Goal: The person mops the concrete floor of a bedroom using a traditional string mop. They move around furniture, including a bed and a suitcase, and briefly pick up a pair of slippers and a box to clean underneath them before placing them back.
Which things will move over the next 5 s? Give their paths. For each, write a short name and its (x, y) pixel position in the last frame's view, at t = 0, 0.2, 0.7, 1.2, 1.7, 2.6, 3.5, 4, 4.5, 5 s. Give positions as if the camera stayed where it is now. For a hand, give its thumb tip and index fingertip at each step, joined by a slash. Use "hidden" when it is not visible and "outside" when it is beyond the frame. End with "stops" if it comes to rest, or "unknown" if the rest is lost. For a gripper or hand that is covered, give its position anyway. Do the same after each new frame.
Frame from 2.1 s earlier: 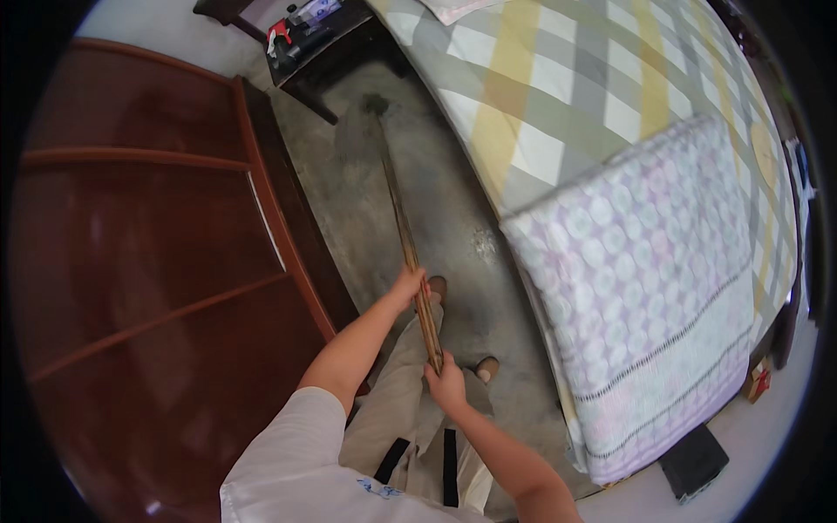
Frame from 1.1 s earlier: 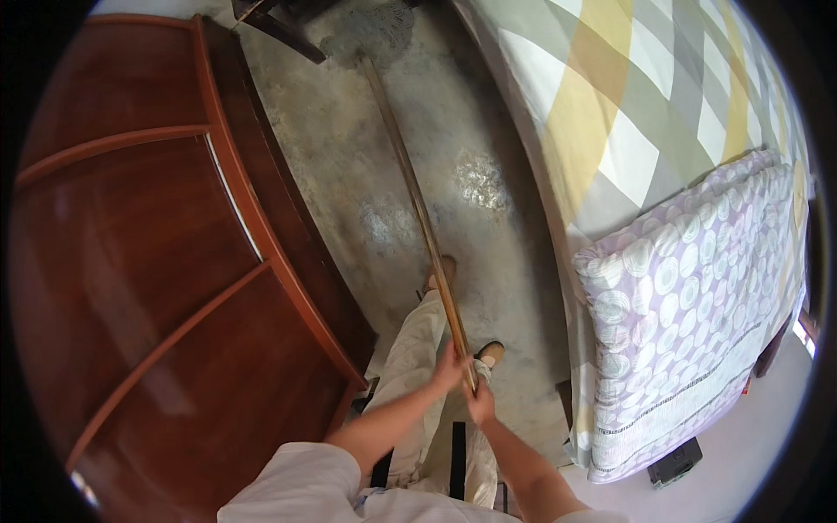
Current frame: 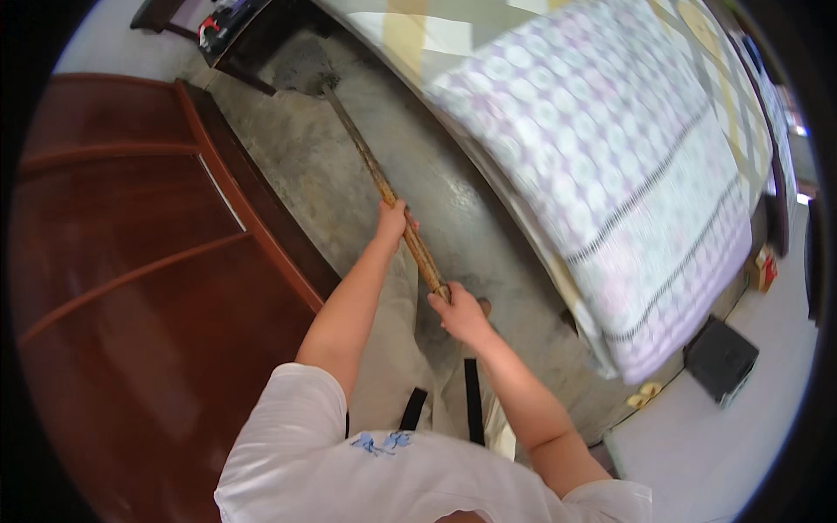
string mop with wooden handle: (377, 177) (434, 232) (479, 345) (561, 455) (555, 482) (365, 268) (588, 500) (471, 504) (437, 469) (586, 499)
left hand: (401, 199)/(397, 200) (435, 218)/(437, 226) (466, 276)/(461, 280) (546, 405)/(539, 406) (537, 446)/(544, 440) (382, 232)/(382, 239) (584, 448)/(580, 449) (469, 428)/(464, 432) (425, 398)/(424, 403) (584, 445)/(581, 449)
right hand: (431, 295)/(443, 289) (479, 393)/(492, 340) (485, 489)/(493, 496) outside outside (444, 413)/(446, 412) outside outside outside outside

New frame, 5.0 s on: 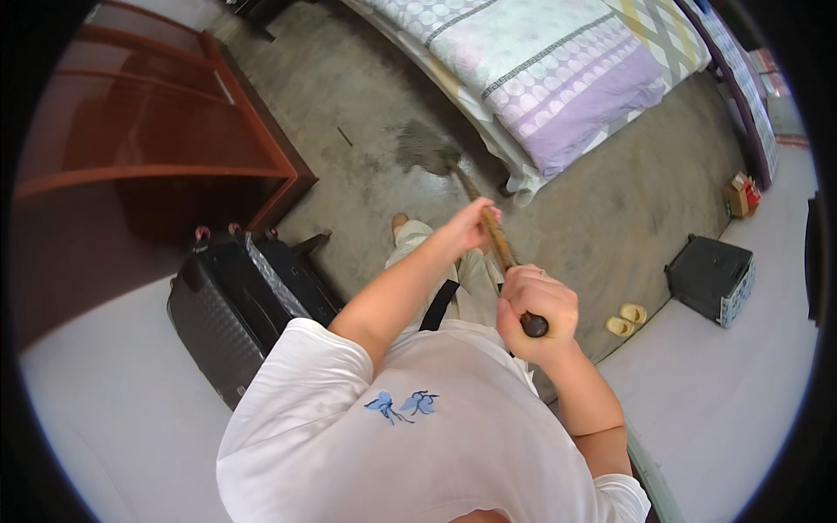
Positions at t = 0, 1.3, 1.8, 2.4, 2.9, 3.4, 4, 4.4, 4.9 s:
string mop with wooden handle: (485, 214) (293, 201) (299, 171) (344, 93) (300, 176) (351, 123) (447, 172) (434, 232) (407, 257)
left hand: (491, 200)/(490, 208) (311, 201)/(319, 200) (312, 177)/(319, 182) (373, 91)/(379, 93) (312, 188)/(324, 192) (364, 127)/(377, 124) (450, 164)/(455, 169) (435, 230)/(441, 231) (415, 250)/(409, 265)
right hand: (502, 302)/(520, 317) (328, 166)/(324, 165) (336, 133)/(335, 135) (412, 12)/(411, 13) (337, 144)/(334, 143) (420, 49)/(416, 51) (531, 173)/(530, 172) (517, 207)/(511, 207) (470, 236)/(464, 239)

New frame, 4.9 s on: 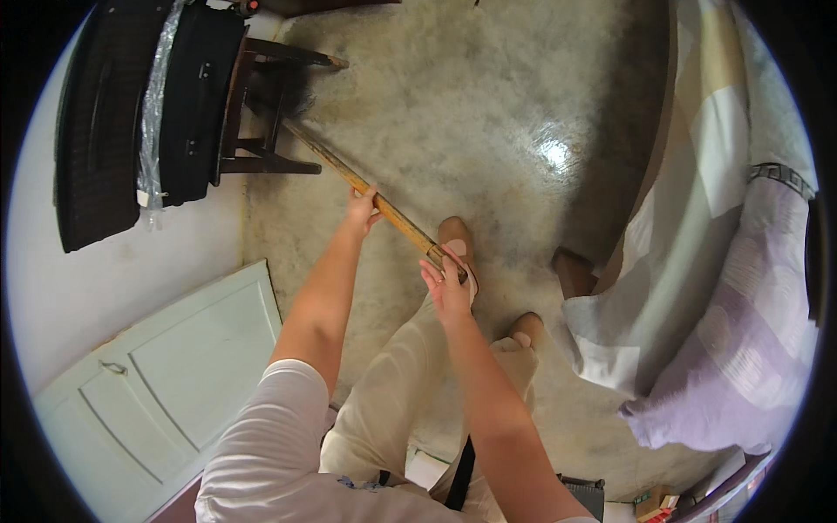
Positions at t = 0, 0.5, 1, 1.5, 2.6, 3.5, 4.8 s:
string mop with wooden handle: (353, 180) (435, 238) (421, 242) (415, 217) (376, 337) (412, 465) (299, 508)
left hand: (377, 184)/(358, 188) (495, 286)/(485, 281) (444, 256)/(436, 251) (436, 231)/(427, 223) (392, 323)/(393, 324) (440, 491)/(442, 475) (360, 458)/(363, 463)
right hand: (447, 257)/(441, 248) (587, 387)/(578, 380) (549, 358)/(538, 350) (550, 329)/(540, 321) (406, 482)/(413, 467) outside outside

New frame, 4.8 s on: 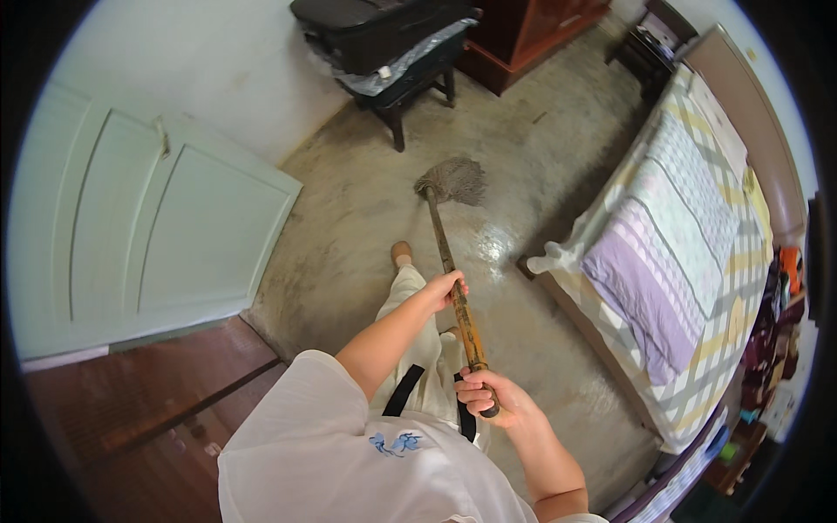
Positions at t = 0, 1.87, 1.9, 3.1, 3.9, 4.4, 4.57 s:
string mop with wooden handle: (451, 275) (217, 44) (215, 46) (235, 126) (200, 216) (267, 142) (292, 135)
pale green wooden door: (137, 222) (135, 262) (140, 268) (237, 374) stops
left hand: (462, 276)/(461, 281) (208, 162)/(174, 187) (211, 166)/(175, 193) (273, 129)/(278, 131) (225, 229)/(228, 224) (287, 162)/(292, 155) (309, 151)/(316, 145)
right hand: (470, 376)/(469, 373) (202, 52)/(209, 48) (199, 54)/(207, 49) (189, 127)/(184, 119) (186, 176)/(180, 173) (242, 61)/(249, 61) (248, 41)/(261, 44)

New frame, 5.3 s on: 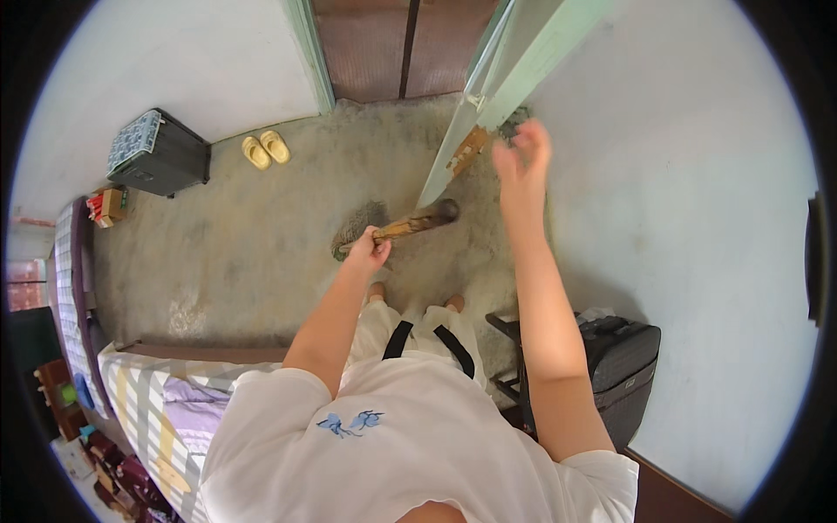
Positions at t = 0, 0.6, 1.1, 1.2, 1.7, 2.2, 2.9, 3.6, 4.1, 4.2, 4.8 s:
string mop with wooden handle: (383, 234) (364, 246) (390, 271) (383, 270) (383, 232) (298, 226) (371, 83) (429, 51) (307, 114) (286, 140) (329, 210)
pale green wooden door: (504, 78) (530, 73) (607, 100) (609, 93) (595, 83) stops
left hand: (374, 225)/(377, 232) (360, 239)/(359, 247) (389, 255)/(392, 259) (380, 255)/(384, 259) (377, 221)/(375, 233) (316, 229)/(314, 234) (368, 122)/(377, 126) (444, 77)/(444, 81) (334, 140)/(338, 146) (310, 163)/(314, 169) (329, 219)/(338, 223)
right hand: (494, 149)/(527, 129) (553, 105)/(606, 96) (674, 167)/(699, 171) (681, 165)/(702, 167) (506, 167)/(449, 144) (298, 232)/(313, 208) (432, 3)/(435, 21) (458, 7)/(456, 22) (343, 32)/(333, 56) (319, 58)/(313, 83) (411, 161)/(404, 175)

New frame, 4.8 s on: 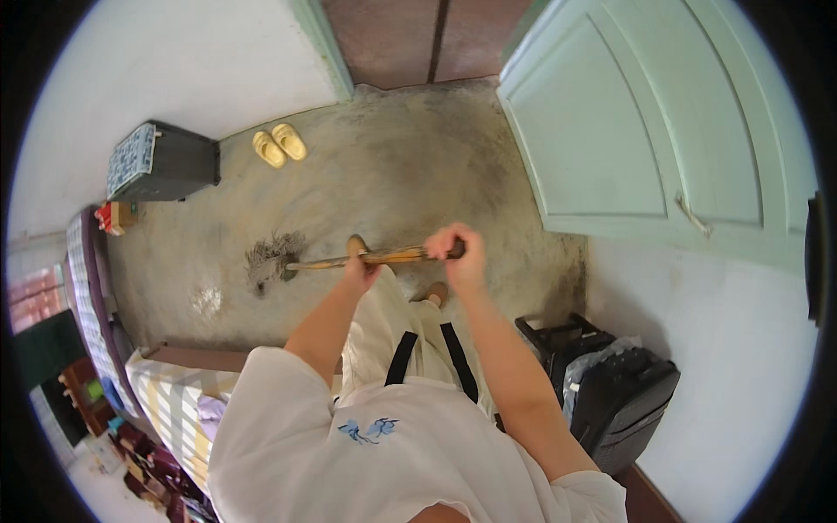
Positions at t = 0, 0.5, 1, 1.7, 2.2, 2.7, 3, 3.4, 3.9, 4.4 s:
string mop with wooden handle: (360, 259) (551, 311) (447, 330) (194, 336) (182, 233) (152, 135) (144, 167) (191, 119) (233, 112) (244, 112)
yellow slipper: (268, 149) (268, 149) (268, 149) (268, 149) (268, 149) (268, 149) (268, 149) (268, 149) (257, 145) (313, 134)
yellow slipper: (289, 141) (289, 141) (289, 141) (289, 141) (289, 141) (289, 141) (289, 141) (289, 141) (310, 135) (332, 129)
left hand: (357, 249)/(368, 252) (550, 299)/(547, 307) (474, 301)/(474, 306) (216, 315)/(220, 316) (214, 233)/(216, 233) (179, 140)/(182, 136) (143, 164)/(144, 158) (183, 116)/(184, 104) (229, 104)/(235, 94) (236, 107)/(242, 94)
right hand: (461, 229)/(453, 247) (635, 404)/(619, 410) (477, 465)/(470, 460) (176, 354)/(184, 359) (158, 190)/(167, 199) (153, 51)/(144, 75) (240, 123)/(240, 121) (274, 150)/(291, 145) (272, 147)/(280, 149) (324, 128)/(322, 131)

